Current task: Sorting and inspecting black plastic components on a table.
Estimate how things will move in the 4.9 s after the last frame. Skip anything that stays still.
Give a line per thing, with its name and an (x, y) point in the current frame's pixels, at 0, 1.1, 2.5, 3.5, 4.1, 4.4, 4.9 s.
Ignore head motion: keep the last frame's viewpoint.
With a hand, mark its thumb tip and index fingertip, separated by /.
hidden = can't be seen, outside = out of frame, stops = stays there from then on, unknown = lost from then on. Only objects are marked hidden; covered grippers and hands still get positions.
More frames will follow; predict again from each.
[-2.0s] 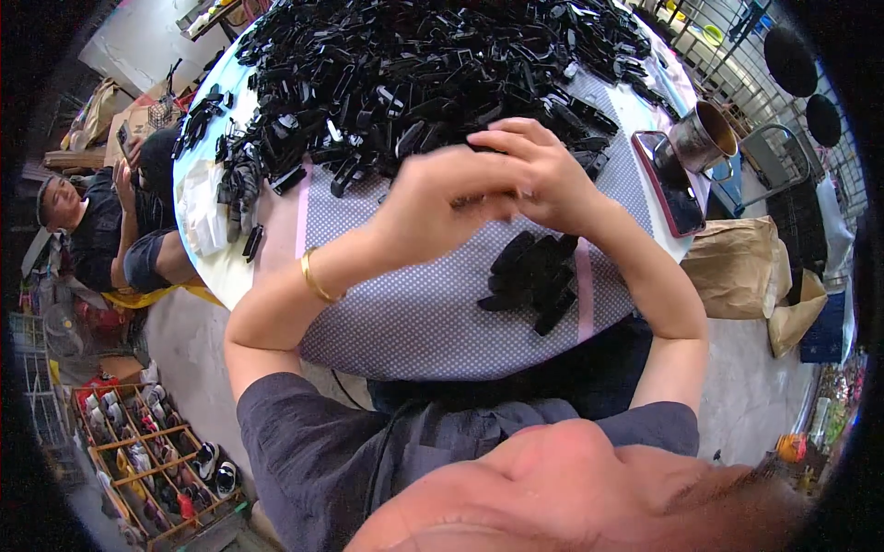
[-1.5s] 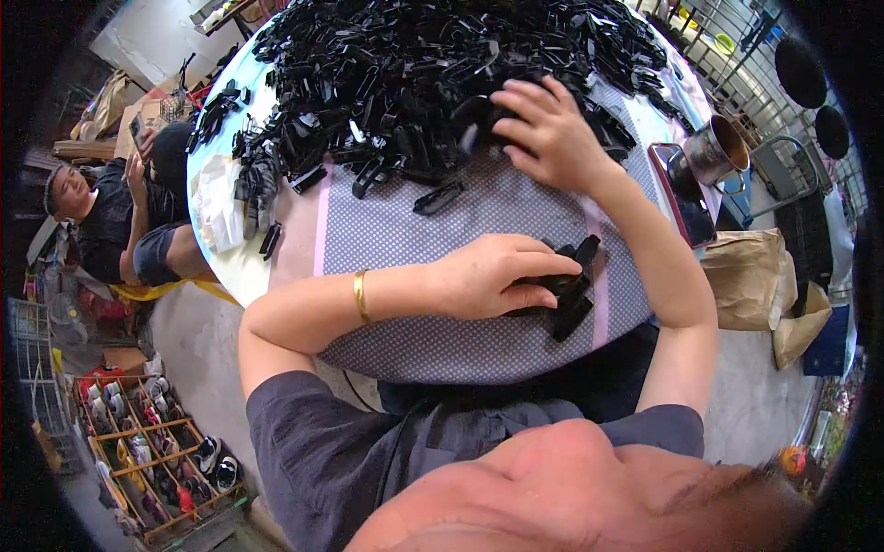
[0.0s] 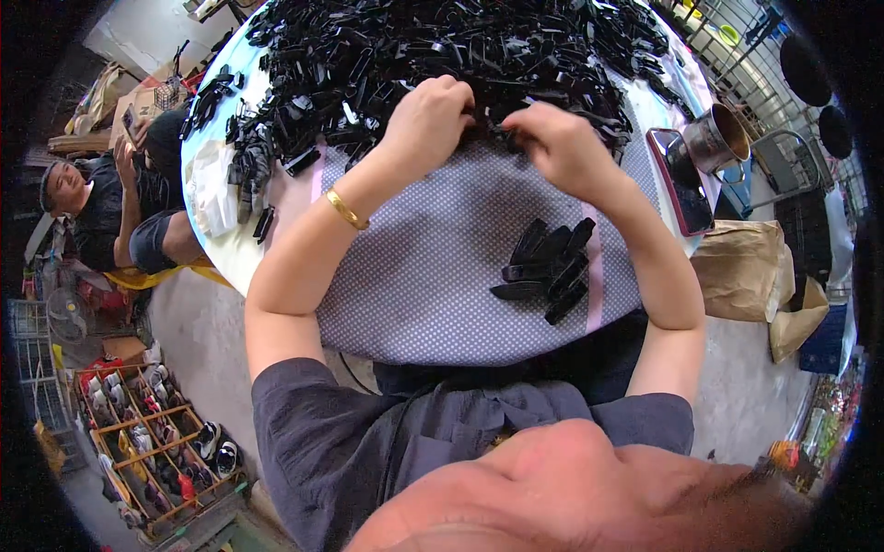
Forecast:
black plastic clip: hidden hidden (508, 105) (511, 121) (501, 260) stops
left hand: (464, 117)/(468, 96) (461, 122)/(469, 104) (493, 105)/(505, 83) (499, 110)/(517, 99) (455, 154)/(446, 142) (453, 146)/(457, 135) (478, 127)/(490, 116)
right hand: (531, 140)/(513, 124) (506, 157)/(492, 122) (511, 126)/(515, 103) (498, 144)/(506, 121) (509, 156)/(503, 130) (505, 154)/(493, 118) (509, 121)/(501, 115)

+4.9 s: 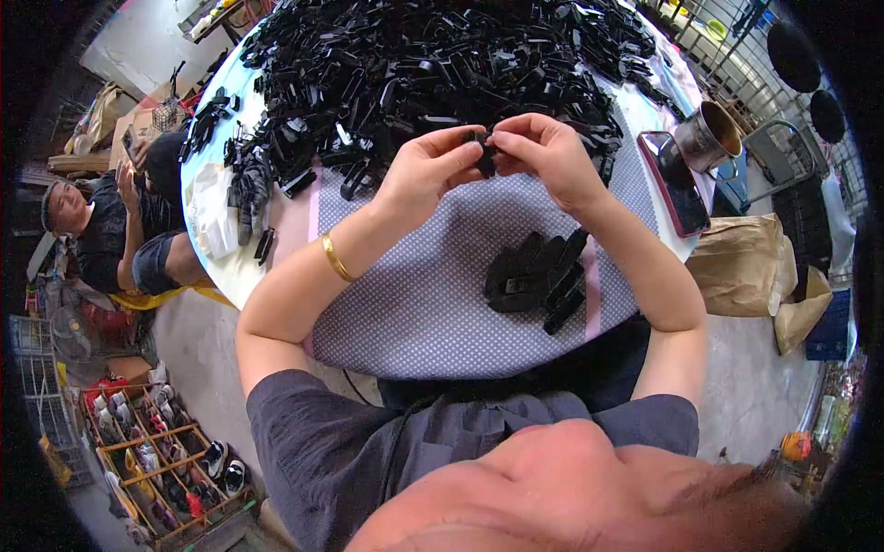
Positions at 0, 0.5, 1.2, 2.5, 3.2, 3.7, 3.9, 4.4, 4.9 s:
black plastic clip: (485, 155) (482, 151) (484, 151) (509, 224) stops
black plastic clip: hidden hidden hidden (499, 128) (481, 134) (485, 136) (485, 140) (489, 188) (492, 233)
left hand: (469, 143)/(481, 131) (471, 153)/(475, 124) (470, 143)/(486, 125) (444, 139)/(438, 119) (462, 135)/(472, 112) (470, 139)/(481, 113) (470, 137)/(483, 117) (510, 229)/(526, 211) (418, 165)/(417, 145)
right hand: (499, 135)/(492, 129) (494, 138)/(487, 138) (475, 176)/(485, 163) (523, 130)/(508, 113) (496, 151)/(490, 116) (494, 154)/(492, 125) (484, 157)/(487, 134) (484, 175)/(467, 143) (499, 164)/(488, 137)

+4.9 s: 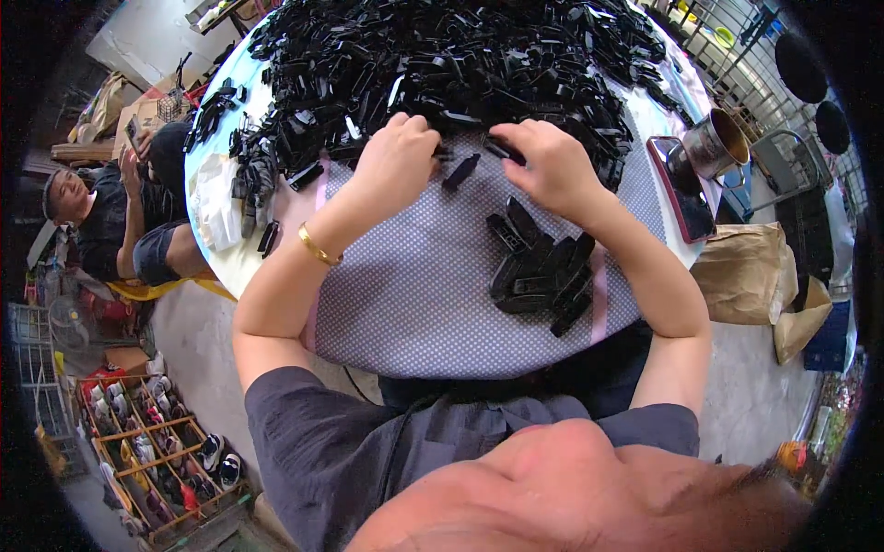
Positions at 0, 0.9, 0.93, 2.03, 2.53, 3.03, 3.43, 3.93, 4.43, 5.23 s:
black plastic clip: (504, 149) (496, 145) (496, 145) (495, 148) (481, 199) (469, 246) stops
black plastic clip: hidden hidden hidden hidden (486, 192) (513, 131) (492, 133) (492, 138) (498, 145) (503, 187)
left hand: (429, 161)/(429, 141) (481, 151)/(496, 128) (482, 149)/(496, 125) (479, 145)/(494, 126) (460, 162)/(464, 143) (464, 146)/(457, 128) (486, 149)/(473, 129) (485, 149)/(484, 121) (488, 140)/(502, 123) (494, 195)/(507, 171)
right hand: (511, 163)/(501, 136) (512, 145)/(508, 134) (512, 145)/(508, 133) (491, 171)/(496, 146) (496, 203)/(477, 178) (509, 147)/(507, 115) (502, 153)/(498, 128) (495, 160)/(497, 135) (490, 174)/(498, 152) (558, 158)/(540, 144)

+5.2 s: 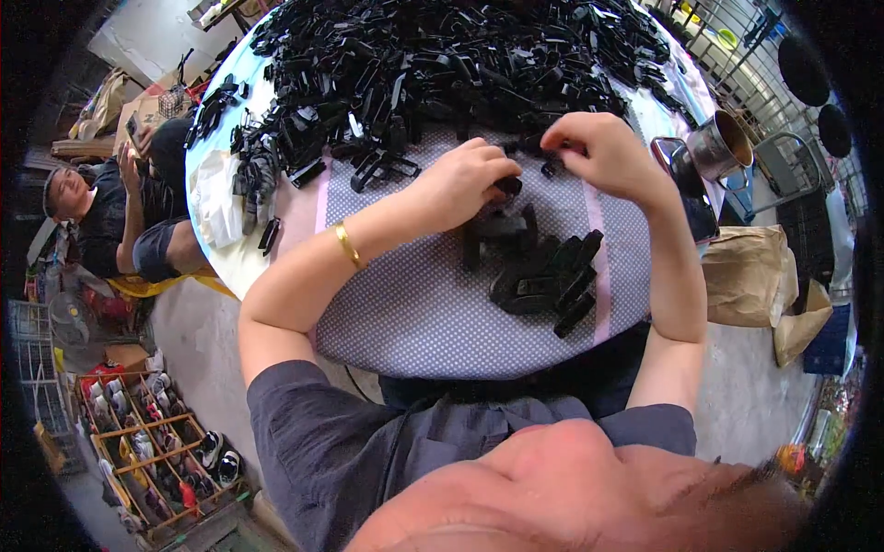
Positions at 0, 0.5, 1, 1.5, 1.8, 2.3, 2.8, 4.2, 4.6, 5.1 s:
black plastic clip: hidden (500, 154) (498, 137) (501, 145) (500, 151) (505, 239) stops
black plastic clip: hidden hidden hidden hidden hidden (503, 174) (506, 128) (504, 147) (495, 182) (482, 226)
left hand: (497, 194)/(510, 170) (501, 168)/(503, 141) (481, 138)/(487, 119) (487, 140)/(500, 120) (486, 148)/(503, 127) (429, 147)/(391, 141) (454, 131)/(442, 113) (488, 143)/(505, 128) (519, 227)/(544, 191) (545, 132)/(546, 114)
right hand: (561, 158)/(543, 144) (537, 129)/(536, 107) (515, 152)/(511, 129) (495, 173)/(502, 149) (503, 173)/(501, 145) (506, 179)/(511, 168) (517, 137)/(505, 116) (494, 172)/(497, 152) (571, 130)/(574, 104) (575, 103)/(580, 82)

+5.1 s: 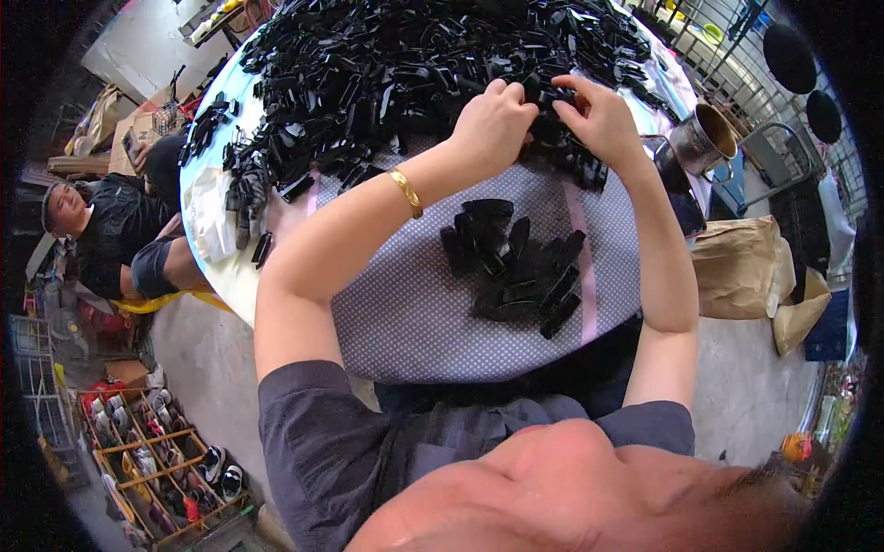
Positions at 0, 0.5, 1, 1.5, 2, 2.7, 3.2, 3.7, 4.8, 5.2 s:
black plastic clip: (555, 95) (522, 112) (492, 121) (492, 127) (498, 126) (517, 272) stops
black plastic clip: hidden hidden hidden hidden hidden (505, 137) (534, 98) (494, 112) (501, 138) (509, 195)
left hand: (526, 137)/(526, 119) (495, 136)/(487, 117) (482, 133)/(478, 97) (484, 142)/(490, 111) (483, 122)/(499, 104) (488, 154)/(494, 134) (466, 133)/(470, 112) (489, 124)/(491, 107) (490, 140)/(499, 119) (513, 193)/(518, 176)
right hand: (555, 106)/(559, 85) (532, 106)/(525, 96) (510, 122)/(498, 111) (506, 129)/(496, 128) (489, 151)/(490, 144) (500, 154)/(485, 116) (523, 111)/(537, 89) (502, 128)/(506, 114) (493, 156)/(493, 138) (508, 168)/(493, 142)

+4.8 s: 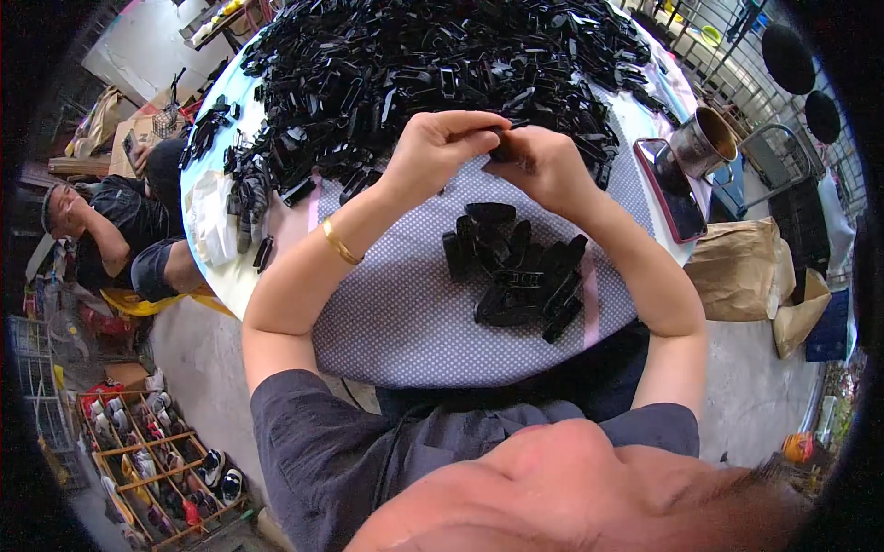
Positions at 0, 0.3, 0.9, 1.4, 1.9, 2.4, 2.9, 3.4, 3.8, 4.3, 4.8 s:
black plastic clip: (503, 144) (512, 201) (521, 294) stops
black plastic clip: hidden hidden (516, 109) (496, 124) (501, 124) (504, 132) (485, 137) (505, 142) (500, 140) (488, 207) (474, 272)
left hand: (491, 145)/(501, 125) (514, 198)/(519, 181) (486, 134)/(489, 111) (489, 124)/(486, 115) (487, 133)/(496, 116) (495, 129)/(503, 115) (479, 114)/(498, 108) (496, 142)/(504, 105) (500, 156)/(513, 129) (528, 225)/(534, 201) (476, 169)/(481, 150)
right hand: (494, 161)/(494, 143) (509, 173)/(494, 147) (524, 120)/(518, 94) (517, 124)/(502, 108) (519, 117)/(515, 119) (510, 127)/(515, 122) (480, 166)/(490, 151) (484, 156)/(489, 138) (493, 162)/(505, 153) (526, 151)/(532, 138) (527, 157)/(523, 132)

